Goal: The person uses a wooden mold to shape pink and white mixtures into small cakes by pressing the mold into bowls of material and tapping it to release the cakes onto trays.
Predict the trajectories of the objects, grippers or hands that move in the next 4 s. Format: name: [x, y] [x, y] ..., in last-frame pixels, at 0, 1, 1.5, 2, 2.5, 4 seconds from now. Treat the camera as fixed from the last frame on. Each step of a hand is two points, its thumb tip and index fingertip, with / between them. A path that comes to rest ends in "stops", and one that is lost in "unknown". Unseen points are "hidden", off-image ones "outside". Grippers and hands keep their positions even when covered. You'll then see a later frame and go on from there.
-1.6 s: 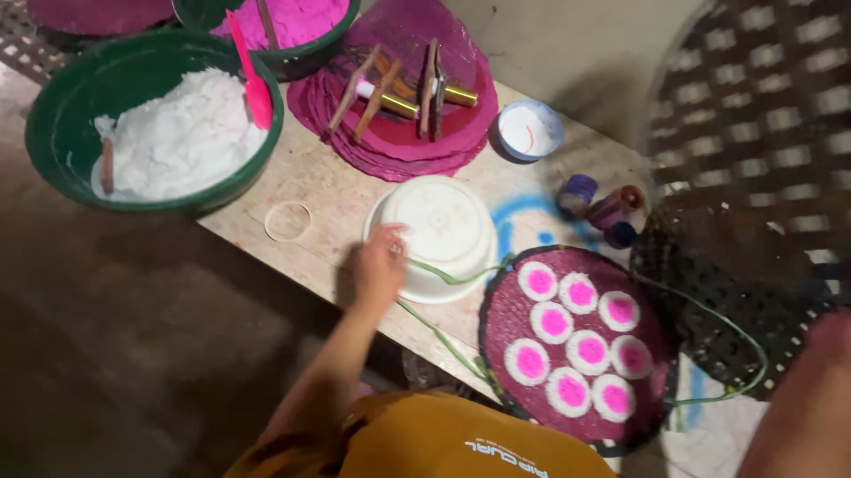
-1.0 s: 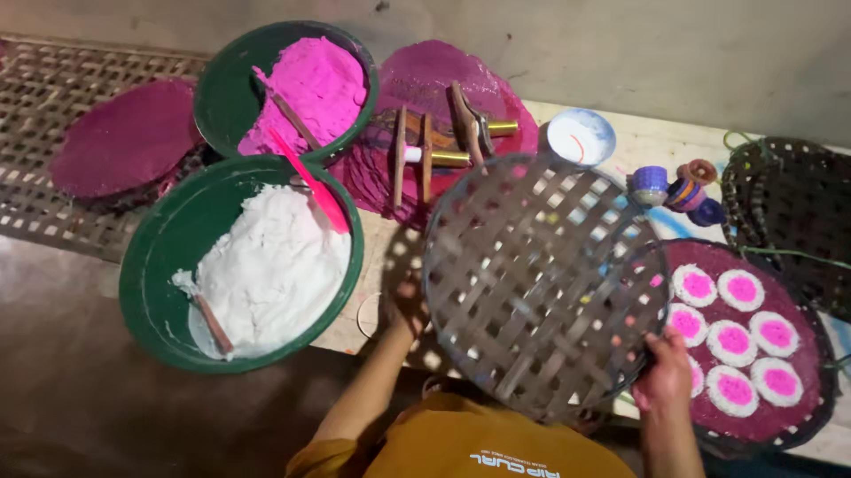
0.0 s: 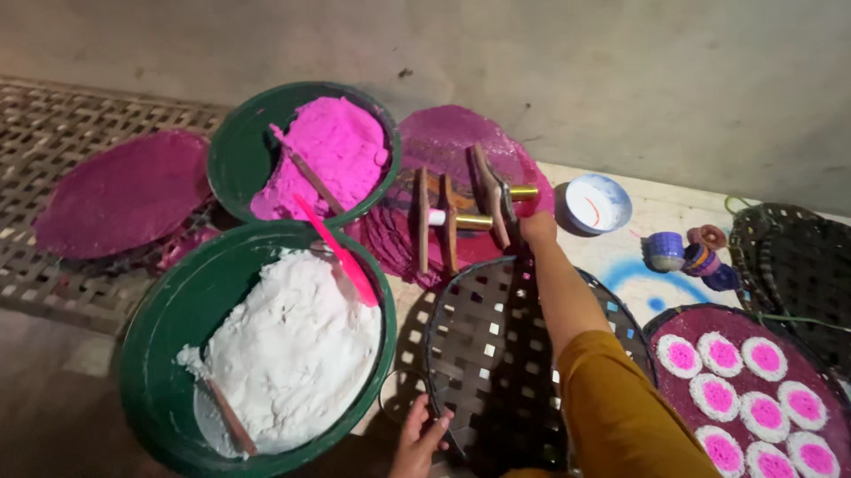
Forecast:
round woven bamboo tray: [525, 372] [551, 399] [556, 405] [550, 384] [538, 390] [557, 380]
round magenta mesh liner: [468, 202] [697, 235] [574, 372] [550, 391] [559, 388] [559, 388]
wooden press with brass barrel and white plunger: [443, 220] [443, 220] [443, 220] [443, 220] [468, 228] [755, 389]
white plastic ring: [402, 396] [402, 396] [402, 396] [402, 396] [402, 396] [417, 408]
left hand: [444, 420]/[434, 394] [443, 422]/[439, 401] [439, 422]/[435, 403] [467, 397]/[450, 368] [462, 403]/[458, 389] [419, 447]/[420, 438]
right hand: [521, 215]/[530, 222] [818, 263]/[793, 260] [649, 397]/[643, 392] [652, 420]/[655, 422] [478, 246]/[487, 240] [757, 470]/[702, 395]

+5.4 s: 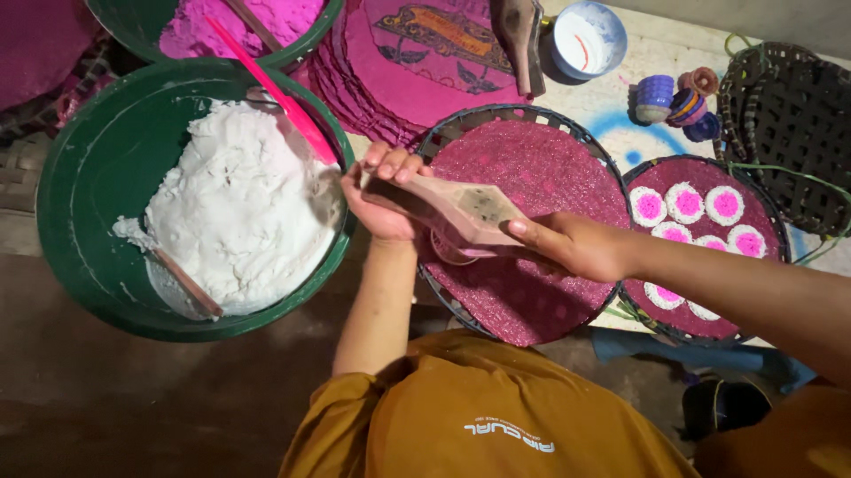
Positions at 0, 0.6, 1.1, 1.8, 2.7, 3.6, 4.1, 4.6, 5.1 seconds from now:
round woven bamboo tray: [521, 223] [521, 223] [521, 223] [515, 222] [520, 201] stops
wooden press with brass barrel and white plunger: [459, 212] [460, 203] [573, 189] [706, 218] [639, 222] [499, 197] [487, 181] [585, 177] [733, 232]
white plastic ring: [455, 243] [455, 243] [455, 243] [455, 243] [491, 221] [485, 222] [485, 222] [485, 222] [494, 181]
left hand: [355, 166]/[372, 166] [351, 142]/[376, 151] [459, 212]/[441, 175] [431, 148]/[427, 118] [484, 253]/[488, 229] [378, 139]/[408, 160] [359, 112]/[394, 139] [487, 192]/[468, 161] [506, 214]/[486, 139]
right hand: [514, 223]/[520, 260] [505, 222]/[501, 225] [629, 213]/[613, 245] [749, 282]/[657, 263] [679, 269]/[620, 273] [542, 203]/[556, 242] [524, 192]/[527, 202] [645, 192]/[629, 234] [760, 291]/[685, 295]

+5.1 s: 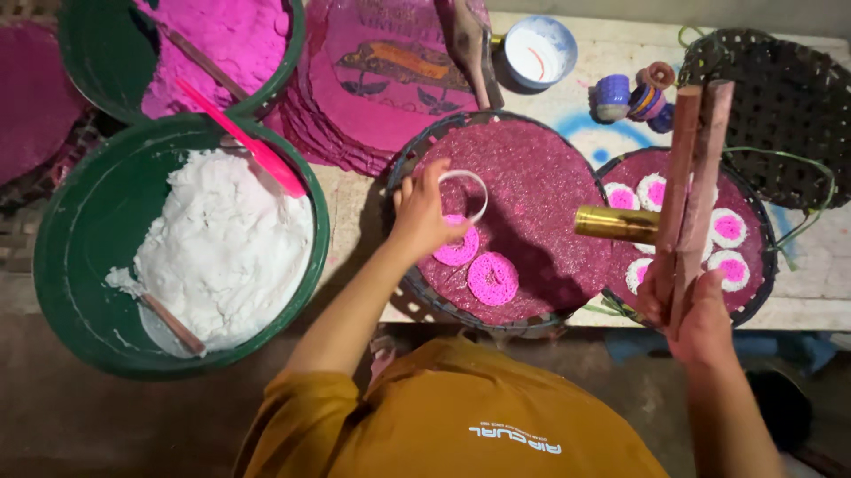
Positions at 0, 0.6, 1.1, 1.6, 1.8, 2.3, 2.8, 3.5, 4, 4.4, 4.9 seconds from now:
wooden press with brass barrel and white plunger: [678, 219] [536, 384] [309, 377] outside [17, 228] [20, 255] [1, 255] [28, 190] [76, 222] [41, 227] [14, 221]
wooden spatula with pink-coated tip: [202, 60] [202, 60] [202, 60] [202, 60] [202, 60] [187, 33] [219, 99] [211, 134] [265, 155] [244, 124] [262, 151]
left hand: [473, 226]/[444, 158] [570, 397]/[578, 379] [279, 383]/[293, 344] [24, 267]/[60, 240] [51, 257]/[58, 243] [61, 271]/[53, 260] [44, 270]/[45, 266] [43, 213]/[21, 187] [97, 252]/[76, 217] [61, 240]/[37, 214] [31, 233]/outside
right hand: [721, 272]/[654, 284] [626, 383]/[623, 315] [363, 378]/[399, 332] outside [80, 28]/[64, 9] [154, 30]/[152, 20] [171, 97]/[158, 91] [61, 114]/[73, 121] [38, 231]/[6, 224] [35, 215]/[8, 204] [40, 223]/[26, 208]

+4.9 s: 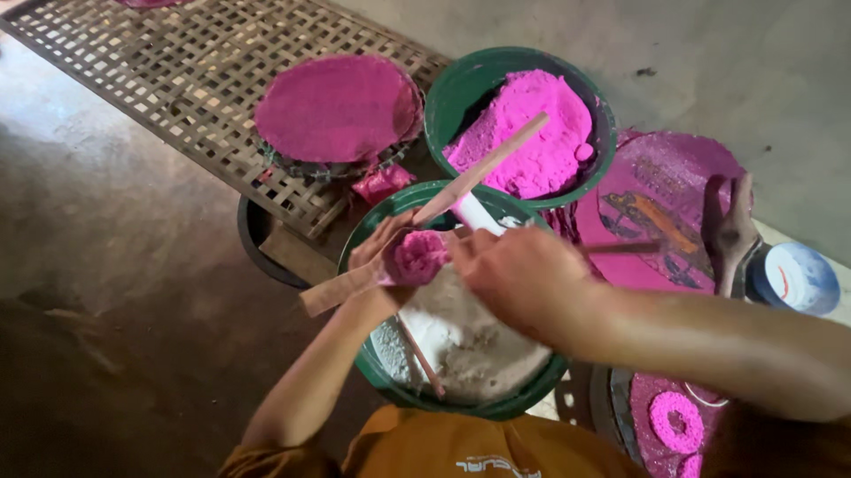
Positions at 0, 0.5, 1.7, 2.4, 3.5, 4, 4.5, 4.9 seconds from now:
round woven bamboo tray: [711, 412] [711, 412] [711, 412] [711, 412] [789, 455] [842, 451] stops
wooden press with brass barrel and white plunger: [428, 242] [371, 218] [462, 229] [592, 435] outside outside outside [811, 431]
white plastic ring: [707, 392] [707, 392] [707, 392] [707, 392] [707, 392] [724, 433] [793, 447] [793, 447]
wooden spatula with pink-coated tip: [558, 250] [445, 230] hidden [539, 135] stops
left hand: [428, 254]/[421, 218] [388, 240]/[377, 209] [461, 286]/[475, 272] [594, 461]/[605, 439] [688, 444]/[666, 394] [741, 475]/[753, 442] [815, 375]/outside [704, 317]/[722, 328]
right hand: [496, 274]/[485, 256] [488, 254]/[459, 213] [535, 162]/[564, 83] outside/[691, 467] outside outside outside outside

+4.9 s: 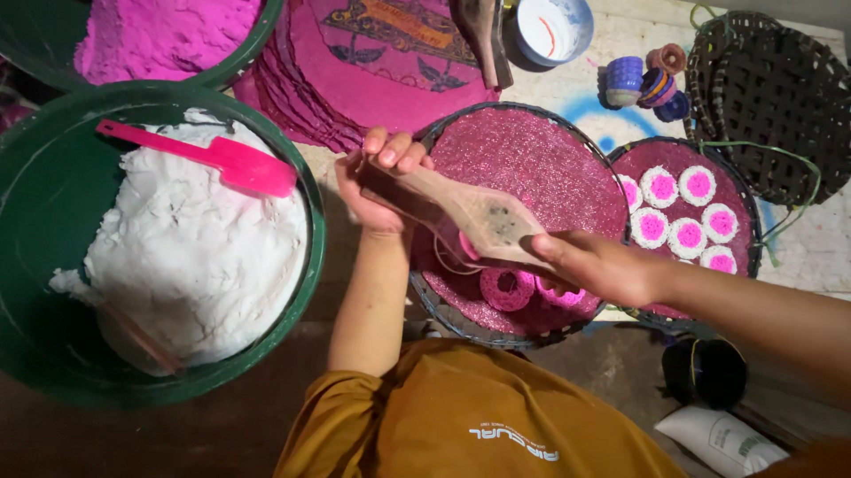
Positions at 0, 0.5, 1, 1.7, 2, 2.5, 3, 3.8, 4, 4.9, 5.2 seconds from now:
wooden press with brass barrel and white plunger: [481, 223] [493, 212] [474, 227] [672, 203] [647, 207] [506, 174] [491, 163] [509, 174] [611, 170] [731, 274] [622, 282]
white plastic ring: [460, 248] [460, 248] [460, 248] [465, 229] [468, 183] [464, 189] [464, 189] [464, 189] [459, 187] [498, 142] [497, 152]
left hand: [354, 157]/[372, 160] [383, 149]/[403, 149] [355, 161]/[385, 160] [466, 264]/[445, 176] [473, 213]/[452, 142] [372, 74]/[414, 95] [374, 89]/[404, 110] [402, 110]/[451, 118] [463, 186]/[436, 141] [519, 183]/[506, 98] [614, 360]/[677, 271]
right hand: [538, 240]/[544, 274] [545, 234]/[551, 254] [524, 246]/[538, 289] [758, 260]/[639, 248] [724, 254]/[621, 252] [560, 179]/[555, 220] [534, 175]/[545, 207] [568, 188]/[558, 212] [659, 198]/[619, 235] [740, 336]/[677, 324] [647, 356]/[662, 315]

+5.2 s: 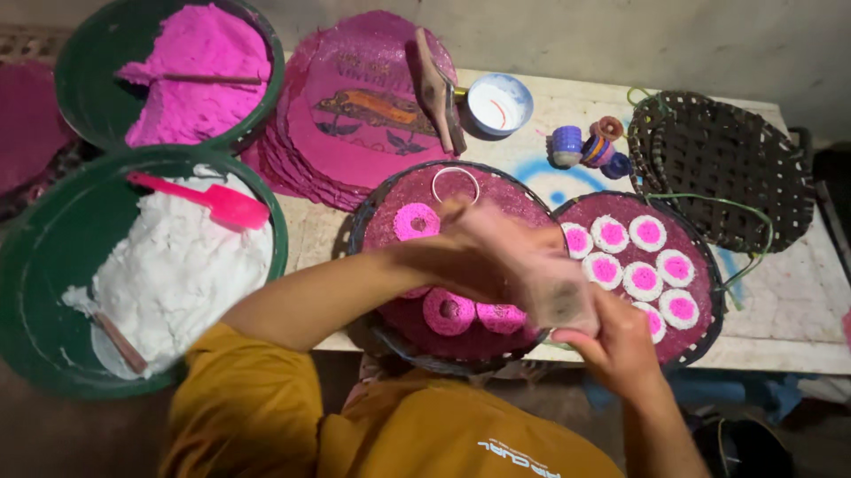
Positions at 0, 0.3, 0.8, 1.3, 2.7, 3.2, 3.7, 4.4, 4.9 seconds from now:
wooden press with brass barrel and white plunger: [532, 272] [474, 386] [75, 336] outside outside [27, 206] outside outside [33, 228]
wooden spatula with pink-coated tip: [199, 78] [199, 78] [199, 78] [161, 80] [218, 128] [220, 154] [131, 154] [176, 227] [241, 188]
left hand: [527, 340]/[573, 258] [473, 439]/[506, 375] [32, 395]/[85, 340] [19, 254]/[32, 248] outside [65, 233]/[27, 180] outside [22, 203]/outside [58, 244]/[35, 206]
right hand: [558, 337]/[577, 305] [530, 398]/[530, 336] [286, 328]/[289, 293] [85, 70]/[64, 46] [140, 122]/[123, 116] [85, 154]/[54, 158] outside [68, 241]/[37, 214] [27, 239]/[1, 230]

